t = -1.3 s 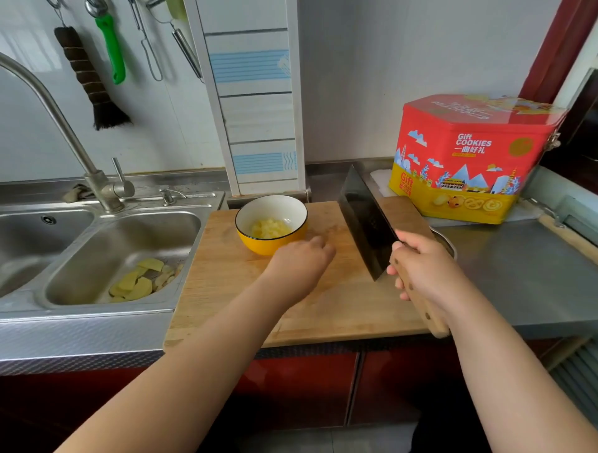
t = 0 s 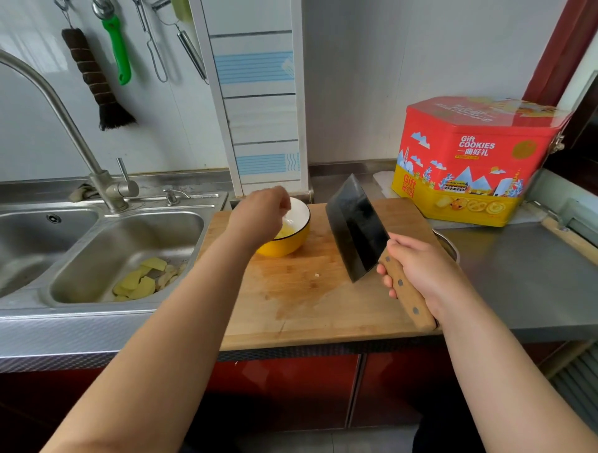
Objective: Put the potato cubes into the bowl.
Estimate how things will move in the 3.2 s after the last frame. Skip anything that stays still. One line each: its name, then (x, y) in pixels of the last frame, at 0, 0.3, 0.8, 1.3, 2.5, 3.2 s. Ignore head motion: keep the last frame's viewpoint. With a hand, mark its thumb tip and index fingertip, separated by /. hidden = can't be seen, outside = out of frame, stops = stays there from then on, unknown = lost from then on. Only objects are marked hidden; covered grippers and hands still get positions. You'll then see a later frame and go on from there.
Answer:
cleaver with wooden handle: (370, 243) (369, 245) (374, 255) (360, 291) (356, 215) (370, 241)
left hand: (278, 203)/(288, 203) (290, 210)/(300, 206) (311, 266)/(315, 257) (303, 290)/(320, 265) (264, 216)/(273, 210) (271, 238)/(270, 235)
right hand: (386, 242)/(382, 227) (385, 242)/(380, 227) (386, 250)/(383, 270) (369, 291)/(365, 301) (369, 212)/(363, 240) (371, 267)/(375, 240)

